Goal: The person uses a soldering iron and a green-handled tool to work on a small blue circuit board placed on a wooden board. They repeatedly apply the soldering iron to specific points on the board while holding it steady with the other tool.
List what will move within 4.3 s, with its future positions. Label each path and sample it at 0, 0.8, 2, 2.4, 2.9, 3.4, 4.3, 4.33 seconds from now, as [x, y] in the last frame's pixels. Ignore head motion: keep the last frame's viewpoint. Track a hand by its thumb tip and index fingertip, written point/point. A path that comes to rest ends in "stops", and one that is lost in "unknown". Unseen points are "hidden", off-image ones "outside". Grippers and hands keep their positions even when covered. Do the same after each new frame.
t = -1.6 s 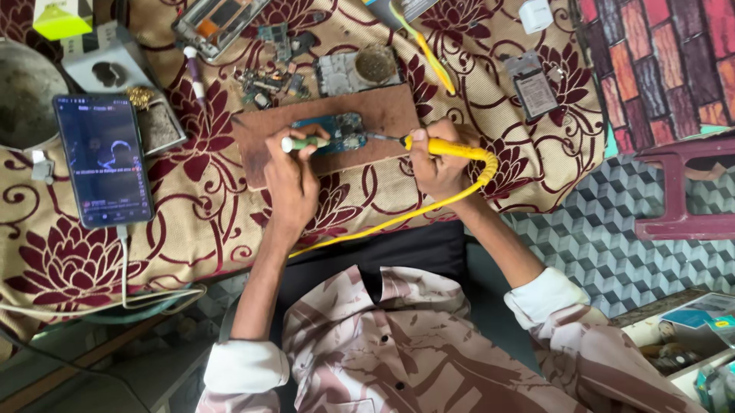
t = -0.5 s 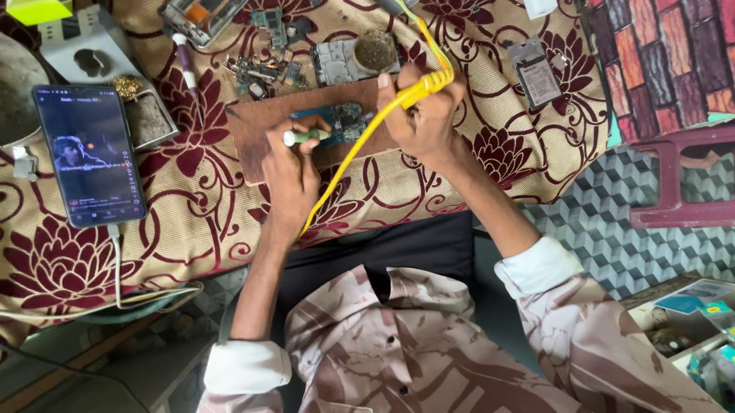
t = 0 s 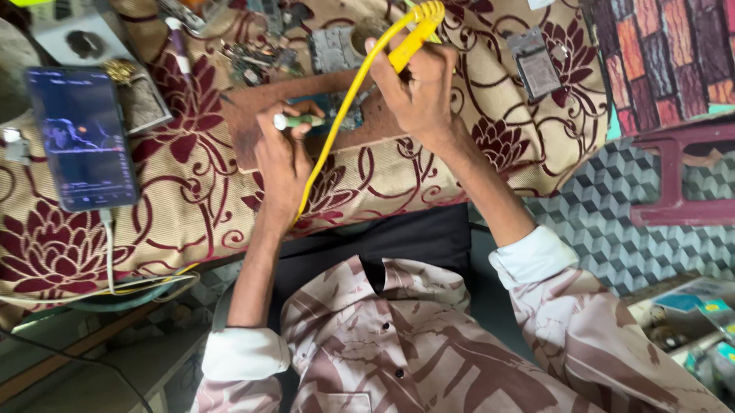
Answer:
yellow soldering iron: [402, 55] [445, 92] [420, 63] [414, 65] [413, 63] [421, 68] [431, 103] [432, 108]
left hand: [296, 123]/[291, 111] [297, 125]/[293, 112] [300, 121]/[297, 110] [302, 119]/[295, 113] [297, 127]/[294, 117] [301, 129]/[296, 120] [297, 139]/[296, 125] [297, 139]/[296, 125]
right hand: [372, 50]/[379, 62] [444, 73]/[433, 92] [394, 54]/[403, 73] [384, 53]/[388, 55] [382, 57]/[384, 68] [390, 58]/[413, 69] [405, 95]/[428, 92] [404, 97]/[424, 105]

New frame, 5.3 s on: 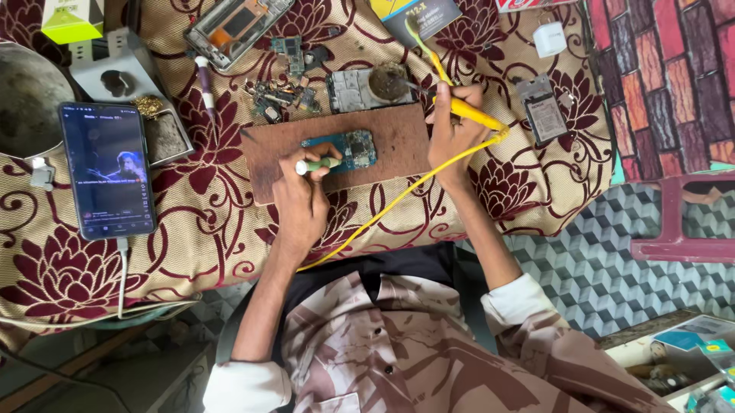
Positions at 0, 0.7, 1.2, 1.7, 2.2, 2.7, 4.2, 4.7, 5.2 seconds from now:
yellow soldering iron: [457, 107] [440, 172] [436, 183] [426, 184] [418, 185] [414, 188] [425, 171] [428, 172] [453, 125]
green-handled screwdriver: [319, 164] [318, 162] [312, 161] [284, 156] [271, 156] [271, 156] [270, 151] [305, 143] [324, 143]
left hand: [312, 167]/[312, 157] [312, 164]/[310, 155] [307, 163]/[304, 155] [283, 176]/[289, 156] [221, 186]/[167, 175] [252, 152]/[192, 121] [271, 185]/[289, 152] [289, 139]/[291, 125] [321, 142]/[310, 102]
right hand: [443, 91]/[445, 104] [436, 171]/[449, 161] [430, 178]/[431, 174] [425, 179]/[423, 181] [419, 184]/[418, 183] [409, 185]/[412, 181] [415, 167]/[426, 157] [417, 171]/[429, 162] [442, 117]/[446, 110]

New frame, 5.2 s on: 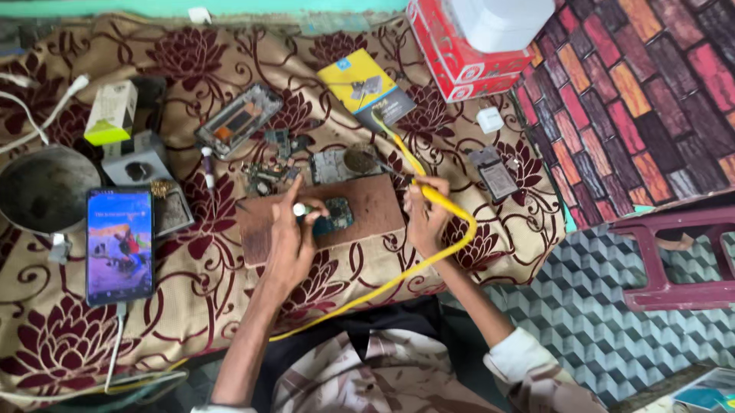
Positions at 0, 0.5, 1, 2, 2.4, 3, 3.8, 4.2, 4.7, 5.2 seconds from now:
yellow soldering iron: [425, 190] [415, 187] [427, 197] [425, 234] [417, 233] [414, 237] stops
green-handled screwdriver: [310, 211] [313, 224] [311, 228] [301, 229] stops
left hand: [308, 212]/[297, 178] [314, 222]/[304, 197] [313, 229]/[302, 202] [295, 235]/[291, 206] [294, 232]/[290, 203] stops
right hand: [414, 184]/[417, 178] [402, 180]/[406, 176] [421, 202]/[428, 190] [431, 233]/[427, 230] [418, 231]/[418, 230] [416, 234]/[418, 235] stops

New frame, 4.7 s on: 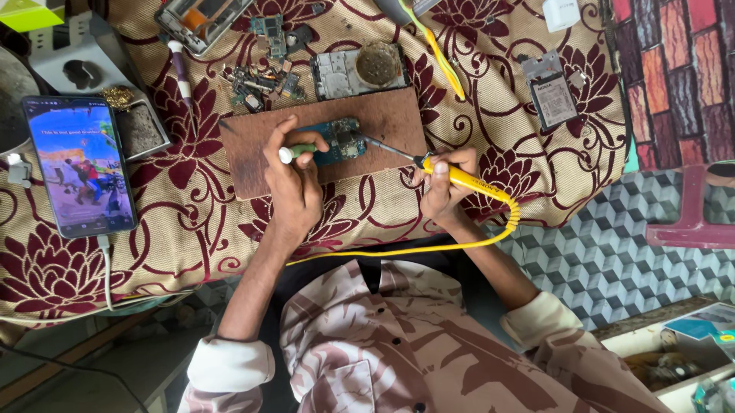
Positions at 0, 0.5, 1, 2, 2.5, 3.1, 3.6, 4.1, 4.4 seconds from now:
right hand: [439, 164]/[442, 161] [439, 165]/[441, 161] [438, 164]/[439, 161] [437, 167]/[437, 161] [437, 168]/[439, 162] [437, 167]/[438, 163] [436, 167]/[439, 162] [436, 166]/[438, 163] [457, 167]/[449, 157]

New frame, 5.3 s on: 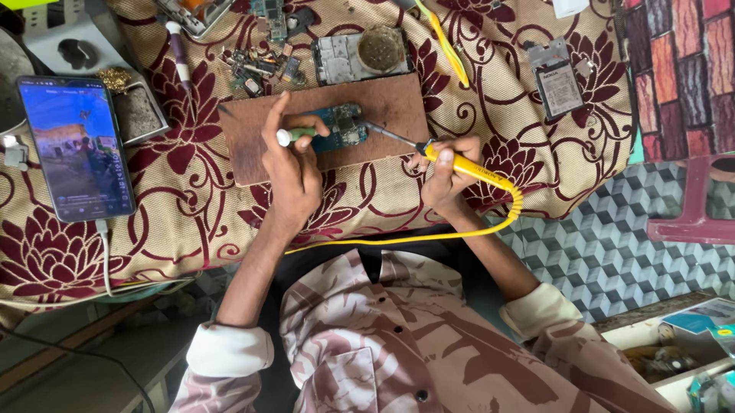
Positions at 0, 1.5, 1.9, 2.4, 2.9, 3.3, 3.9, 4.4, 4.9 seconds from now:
yellow soldering iron: [441, 155] [426, 165] [429, 140] [431, 109] [426, 96] [417, 90] [408, 92] [394, 91] [403, 94]
green-handled screwdriver: [301, 133] [295, 131] [299, 129] [301, 130] [303, 129] [303, 128] [303, 133] [287, 127] [250, 121]
left hand: [296, 134]/[281, 96] [291, 131]/[276, 91] [293, 128]/[281, 86] [296, 120]/[284, 81] [296, 114]/[282, 76] [297, 115]/[285, 77] [297, 121]/[283, 87] [290, 132]/[304, 110] [230, 146]/[137, 140]
right hand: [442, 153]/[442, 149] [429, 165]/[428, 151] [436, 124]/[425, 132] [425, 87]/[424, 103] [414, 73]/[417, 96] [402, 69]/[408, 91] [388, 73]/[401, 99] [373, 71]/[384, 95] [382, 72]/[389, 101]

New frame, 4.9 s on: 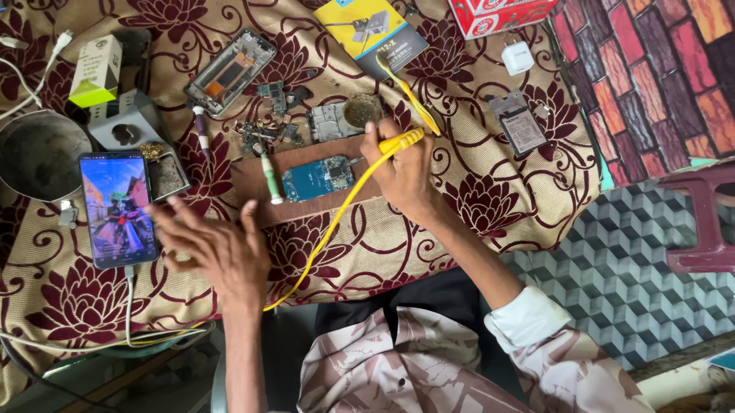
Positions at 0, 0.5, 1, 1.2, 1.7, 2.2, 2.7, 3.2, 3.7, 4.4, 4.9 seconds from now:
yellow soldering iron: [388, 146] [384, 150] [374, 161] [389, 151] [377, 141] [323, 134] [308, 144] [316, 134] [331, 117] [311, 135] [309, 147]
left hand: [243, 203]/[165, 202] [278, 181]/[193, 150] [394, 176]/[375, 117] [388, 160]/[395, 132] [379, 150]/[389, 138] [326, 134]/[353, 143] [307, 139]/[328, 140] [316, 130]/[340, 137] [333, 131]/[350, 128] [313, 130]/[334, 135] [304, 145]/[333, 145]
right hand: [368, 130]/[377, 153] [364, 134]/[375, 152] [353, 167]/[365, 160] [381, 178]/[387, 170] [388, 306]/[389, 296] [407, 219]/[407, 215] [420, 265]/[418, 262] [411, 249]/[409, 242] [397, 245]/[394, 236] [422, 267]/[419, 260] [462, 239]/[458, 228]

